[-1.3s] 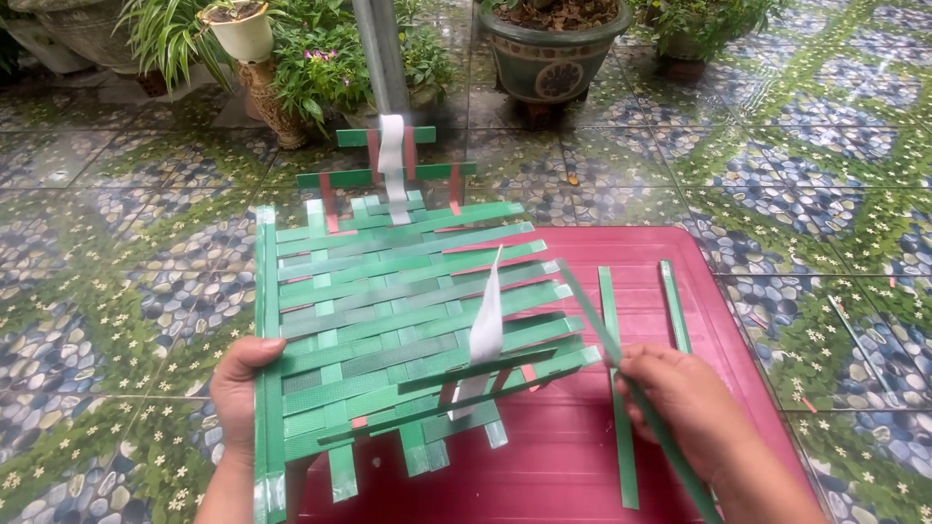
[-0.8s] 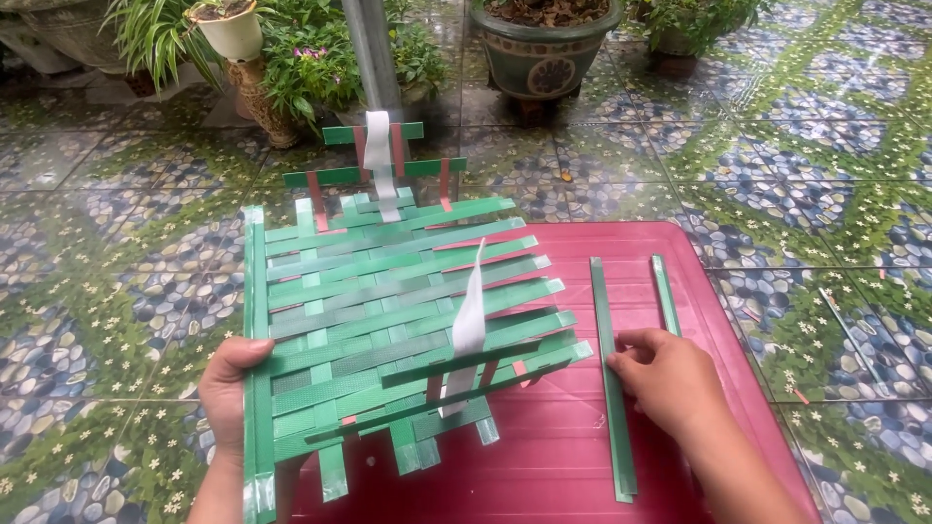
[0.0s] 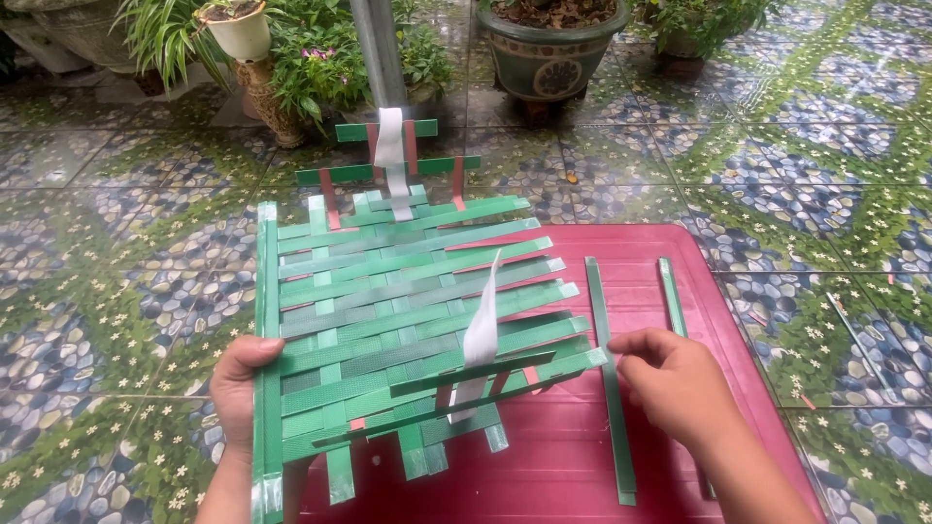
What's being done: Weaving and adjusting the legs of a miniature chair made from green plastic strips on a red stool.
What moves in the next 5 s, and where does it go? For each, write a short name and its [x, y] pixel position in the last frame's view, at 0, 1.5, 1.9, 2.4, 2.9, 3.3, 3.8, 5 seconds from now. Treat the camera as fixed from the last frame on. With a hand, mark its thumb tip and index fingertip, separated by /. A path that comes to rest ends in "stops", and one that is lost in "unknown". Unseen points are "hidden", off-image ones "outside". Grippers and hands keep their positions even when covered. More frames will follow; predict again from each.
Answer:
green plastic strip: [434, 364] [442, 378] [444, 379] [443, 381] [444, 376] [444, 378] [443, 380] [451, 373]
green plastic strip: [425, 322] [435, 335] [437, 336] [437, 338] [437, 333] [437, 335] [439, 336] [440, 328]
right hand: [630, 367]/[611, 355] [602, 357]/[600, 372] [609, 346]/[600, 358] [606, 353]/[609, 365] [614, 353]/[588, 367] [616, 345]/[619, 363] [606, 363]/[620, 373] [631, 348]/[643, 361]

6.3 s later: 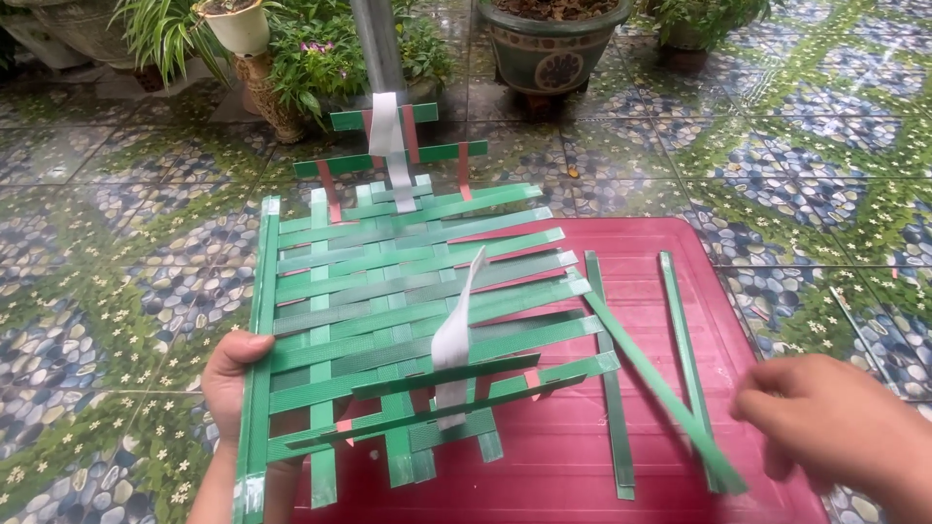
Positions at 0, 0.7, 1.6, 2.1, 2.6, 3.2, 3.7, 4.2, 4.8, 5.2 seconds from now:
woven green strip chair frame: [405, 317] [434, 335] [412, 327] [430, 334] [438, 339] [437, 340] [422, 333] [424, 336] [430, 341] [419, 336]
green plastic strip: [658, 387] [618, 407] stops
green plastic strip: [430, 346] [459, 356] [702, 328] [638, 402] [638, 402] [638, 402] [638, 402] hidden hidden hidden
green plastic strip: [428, 319] [457, 342] [437, 336] [455, 343] [463, 352] [503, 349] [734, 299] [631, 393] stops
green plastic strip: hidden [457, 373] [438, 356] [455, 360] [463, 368] [459, 368] [446, 361] [448, 362] [457, 370] [612, 327]
green plastic strip: hidden [457, 399] [439, 384] [453, 400] [459, 412] [458, 412] [443, 398] [445, 400] [451, 404] [440, 398]
dark green plastic strip: hidden [457, 314] [436, 314] [452, 318] [463, 329] [462, 329] [443, 317] [445, 319] [453, 325] [439, 320]
green plastic strip: hidden [456, 287] [434, 278] [451, 286] [460, 297] [459, 297] [443, 286] [445, 288] [452, 293] [440, 288]
green plastic strip: [320, 346] [338, 360] [322, 357] [334, 359] [339, 365] [339, 366] [328, 359] [330, 358] [336, 363] [326, 361]
left hand: [270, 344]/[256, 358] [287, 356]/[282, 357] [273, 345]/[301, 320] [289, 349]/[317, 319] [293, 351]/[349, 300] [292, 351]/[358, 297] [280, 347]/[324, 277] [282, 344]/[333, 284] [289, 347]/[346, 290] [277, 345]/[327, 274]
right hand: [731, 377]/[729, 416] [620, 355]/[642, 372] [853, 348]/[820, 347] [665, 322]/[630, 330] [631, 340]/[626, 346] [661, 342]/[669, 347] [875, 322]/[855, 325] [733, 339]/[695, 347] [620, 346]/[638, 373] [784, 290]/[780, 301]

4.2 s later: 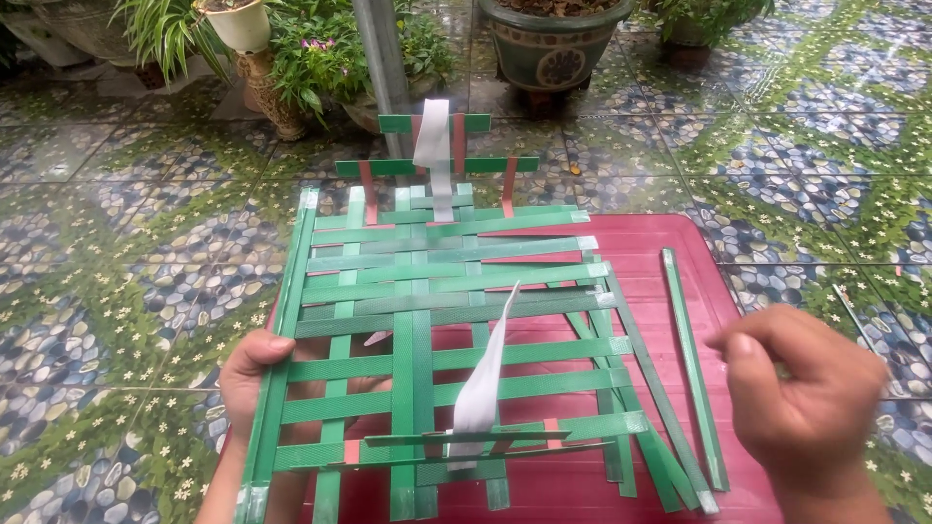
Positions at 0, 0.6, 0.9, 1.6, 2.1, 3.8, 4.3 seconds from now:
woven green strip chair frame: [433, 332] [439, 337] [428, 332] [421, 330] [430, 331] [414, 325] [424, 328]
green plastic strip: [457, 358] [465, 366] [618, 324] [753, 349] [604, 353] stops
green plastic strip: [454, 396] [460, 400] [450, 393] [444, 389] [451, 392] [736, 332] [640, 398]
dark green plastic strip: [454, 314] [462, 321] [449, 316] [443, 312] [451, 313] [436, 306] [445, 310]
green plastic strip: [454, 284] [461, 289] [450, 283] [441, 280] [451, 281] [434, 274] [443, 278]
left hand: [291, 340]/[342, 279] [298, 342]/[355, 285] [287, 340]/[336, 269] [282, 337]/[345, 272] [289, 340]/[337, 264] [273, 338]/[338, 248] [281, 339]/[352, 257]
right hand: [747, 336]/[707, 343] [629, 343]/[648, 370] [797, 287]/[792, 298] [916, 342]/[860, 335] [679, 338]/[646, 346] [895, 348]/[827, 342] [646, 357]/[613, 356]

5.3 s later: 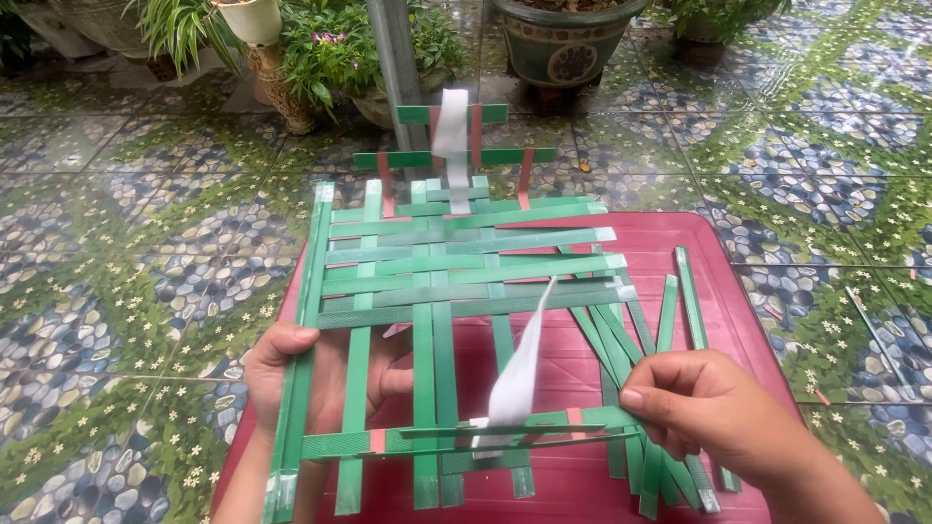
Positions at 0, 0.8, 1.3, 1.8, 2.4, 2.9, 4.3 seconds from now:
woven green strip chair frame: [449, 323] [468, 342] [449, 328] [424, 315] [439, 327] [465, 346] [459, 342]
dark green plastic strip: [475, 307] [485, 333] [644, 304] hidden hidden hidden hidden
dark green plastic strip: hidden [493, 318] [466, 295] [442, 281] [463, 295] [498, 321] hidden
green plastic strip: [472, 274] [497, 299] [472, 281] [442, 265] [463, 277] [501, 302] [492, 299]
green plastic strip: [422, 349] [442, 366] [420, 354] [397, 340] [411, 352] [435, 371] [427, 365]
green plastic strip: [358, 346] [376, 363] [355, 351] [333, 341] [346, 352] [370, 368] [361, 361]
left hand: [308, 332]/[371, 248] [331, 323]/[379, 261] [298, 325]/[367, 236] [282, 330]/[366, 240] [296, 338]/[367, 252] [321, 352]/[400, 274] [316, 351]/[393, 261]
right hand: [624, 397]/[640, 423] [641, 336]/[650, 358] [830, 291]/[830, 299] [861, 353]/[815, 319] [675, 351]/[649, 341] [664, 331]/[661, 339] [686, 332]/[651, 322]

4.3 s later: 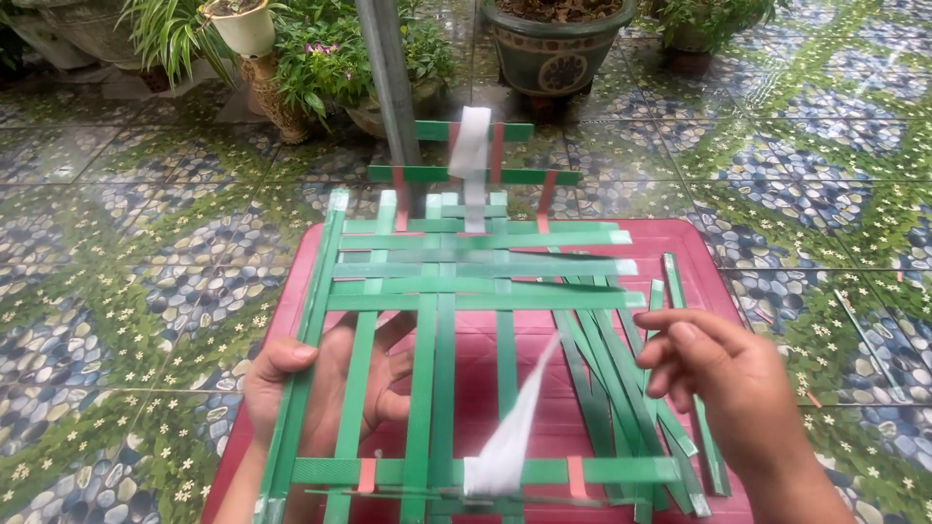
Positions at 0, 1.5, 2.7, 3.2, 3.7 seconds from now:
woven green strip chair frame: [454, 344] [439, 333] [461, 352] [428, 315] [415, 304]
green plastic strip: [486, 301] [748, 263] hidden hidden hidden
green plastic strip: [424, 367] [413, 357] [436, 373] [415, 336] [429, 333]
green plastic strip: [358, 364] [350, 358] [372, 371] [350, 349] [351, 345]
green plastic strip: hidden [464, 276] [492, 294] [437, 253] [416, 243]
left hand: [314, 354]/[389, 266] [308, 350]/[399, 280] [329, 364]/[406, 293] [304, 353]/[366, 274] [308, 362]/[359, 264]
right hand: [677, 332]/[643, 323] [820, 328]/[801, 330] [624, 380]/[600, 394] [591, 484]/[599, 507] [476, 440]/[458, 474]

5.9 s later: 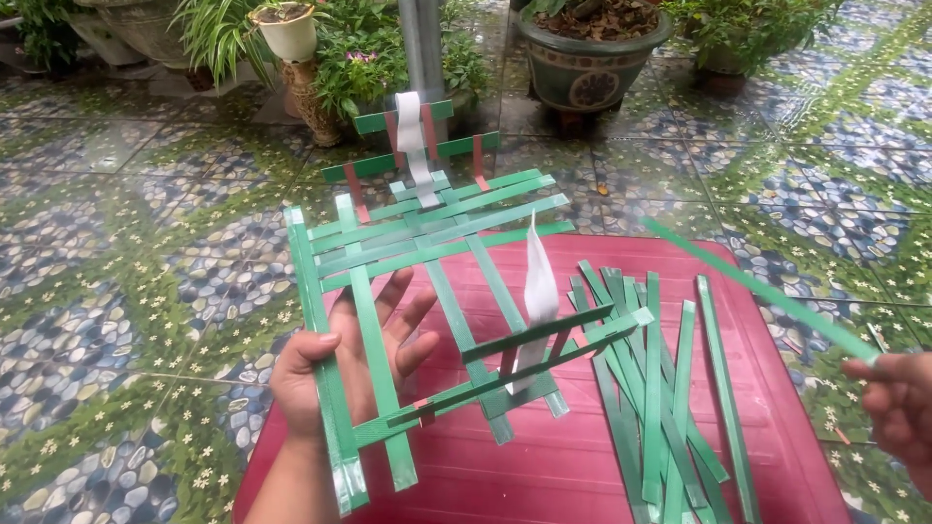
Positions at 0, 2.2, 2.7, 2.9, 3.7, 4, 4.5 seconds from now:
woven green strip chair frame: [437, 303] [399, 289] [432, 289] [472, 323] [520, 354] [501, 345] [479, 339]
green plastic strip: [765, 291] [611, 390] stops
green plastic strip: [374, 339] [773, 300] [643, 395] stops
green plastic strip: [444, 250] [408, 242] [440, 247] [493, 271] [596, 316] [796, 325] [711, 324]
left hand: [334, 342]/[370, 264] [309, 333]/[352, 268] [326, 338]/[375, 267] [348, 345]/[414, 270] [383, 363]/[452, 296] [368, 354]/[438, 286] [350, 346]/[422, 277]
right hand: [892, 371]/[866, 371] [850, 384]/[823, 408] [721, 403]/[716, 443] [720, 349]/[677, 358] [761, 336]/[750, 350] [916, 365]/[917, 379] [846, 373]/[815, 386]

